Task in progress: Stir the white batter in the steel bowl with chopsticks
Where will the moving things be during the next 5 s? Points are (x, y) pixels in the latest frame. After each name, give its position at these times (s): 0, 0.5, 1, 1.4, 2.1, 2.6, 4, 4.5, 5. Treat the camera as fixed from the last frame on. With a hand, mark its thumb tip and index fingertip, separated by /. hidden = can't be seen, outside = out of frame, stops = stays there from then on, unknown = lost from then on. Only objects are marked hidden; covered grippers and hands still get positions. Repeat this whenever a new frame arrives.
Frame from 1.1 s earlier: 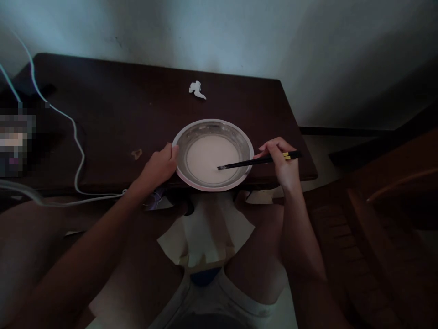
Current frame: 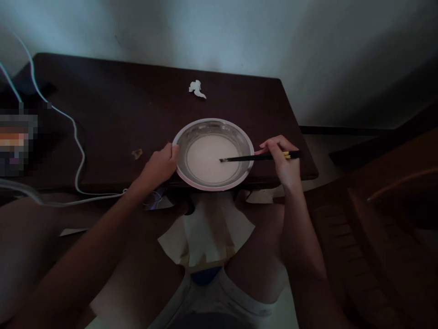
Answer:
pair of black chopsticks with gold bands: (260, 157) (252, 162) (245, 157) (246, 155) (243, 158) (254, 157) (242, 157) (255, 155) (256, 162)
right hand: (264, 139)/(259, 150) (258, 142)/(252, 151) (251, 147)/(247, 154) (252, 147)/(247, 153) (250, 148)/(246, 155) (257, 143)/(253, 152) (249, 148)/(245, 153) (258, 143)/(254, 151) (259, 142)/(256, 152)

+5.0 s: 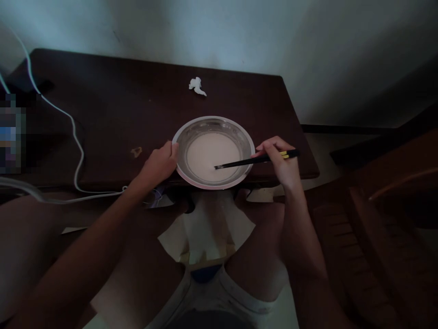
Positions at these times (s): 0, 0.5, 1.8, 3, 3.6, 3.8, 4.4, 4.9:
pair of black chopsticks with gold bands: (257, 160) (244, 160) (262, 155) (264, 158) (247, 154) (260, 159) (251, 153) (263, 155)
right hand: (261, 140)/(257, 150) (251, 147)/(247, 155) (267, 139)/(261, 150) (268, 137)/(263, 149) (253, 145)/(250, 153) (265, 138)/(260, 150) (256, 143)/(252, 151) (267, 138)/(261, 150)

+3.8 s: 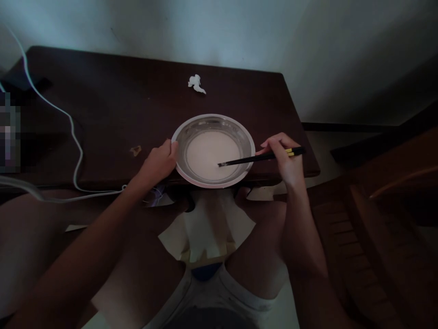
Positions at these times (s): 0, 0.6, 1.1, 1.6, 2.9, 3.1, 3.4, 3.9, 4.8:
pair of black chopsticks with gold bands: (261, 157) (252, 151) (263, 153) (251, 158) (256, 150) (254, 158) (263, 157) (247, 157) (260, 155)
right hand: (266, 135)/(261, 148) (256, 140)/(252, 148) (267, 135)/(261, 147) (257, 141)/(253, 150) (259, 139)/(255, 148) (260, 139)/(255, 149) (267, 135)/(261, 147) (254, 143)/(249, 150) (263, 138)/(258, 147)

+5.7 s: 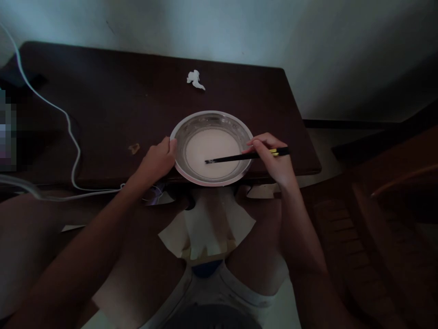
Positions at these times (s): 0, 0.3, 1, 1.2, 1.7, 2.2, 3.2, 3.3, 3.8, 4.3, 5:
pair of black chopsticks with gold bands: (247, 156) (257, 155) (262, 153) (246, 150) (261, 150) (252, 154) (260, 153) (250, 155) (248, 150) (262, 152) (254, 148)
right hand: (255, 139)/(251, 146) (263, 134)/(258, 145) (266, 133)/(260, 145) (253, 139)/(249, 147) (263, 134)/(258, 145) (258, 137)/(253, 147) (263, 134)/(259, 146) (256, 139)/(252, 148) (254, 140)/(250, 147) (266, 132)/(261, 144) (258, 137)/(254, 145)

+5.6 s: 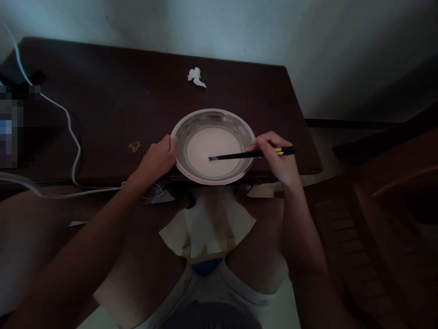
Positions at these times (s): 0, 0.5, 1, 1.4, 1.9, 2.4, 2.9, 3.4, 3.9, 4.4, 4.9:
pair of black chopsticks with gold bands: (251, 154) (247, 148) (262, 150) (262, 152) (246, 154) (248, 148) (262, 151) (250, 155) (245, 149) (259, 150) (254, 155)

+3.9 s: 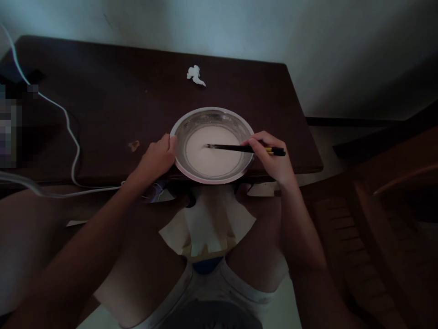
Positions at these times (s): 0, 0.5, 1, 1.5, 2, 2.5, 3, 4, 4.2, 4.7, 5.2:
pair of black chopsticks with gold bands: (246, 148) (260, 149) (255, 154) (244, 150) (259, 147) (260, 151) (246, 151) (261, 152) (247, 149) (261, 149) (252, 155)
right hand: (251, 140)/(247, 148) (262, 133)/(258, 146) (259, 135)/(256, 147) (250, 140)/(246, 150) (261, 133)/(257, 145) (266, 131)/(261, 145) (253, 139)/(248, 148) (265, 131)/(260, 145) (253, 138)/(249, 147) (263, 132)/(258, 145) (257, 135)/(253, 147)

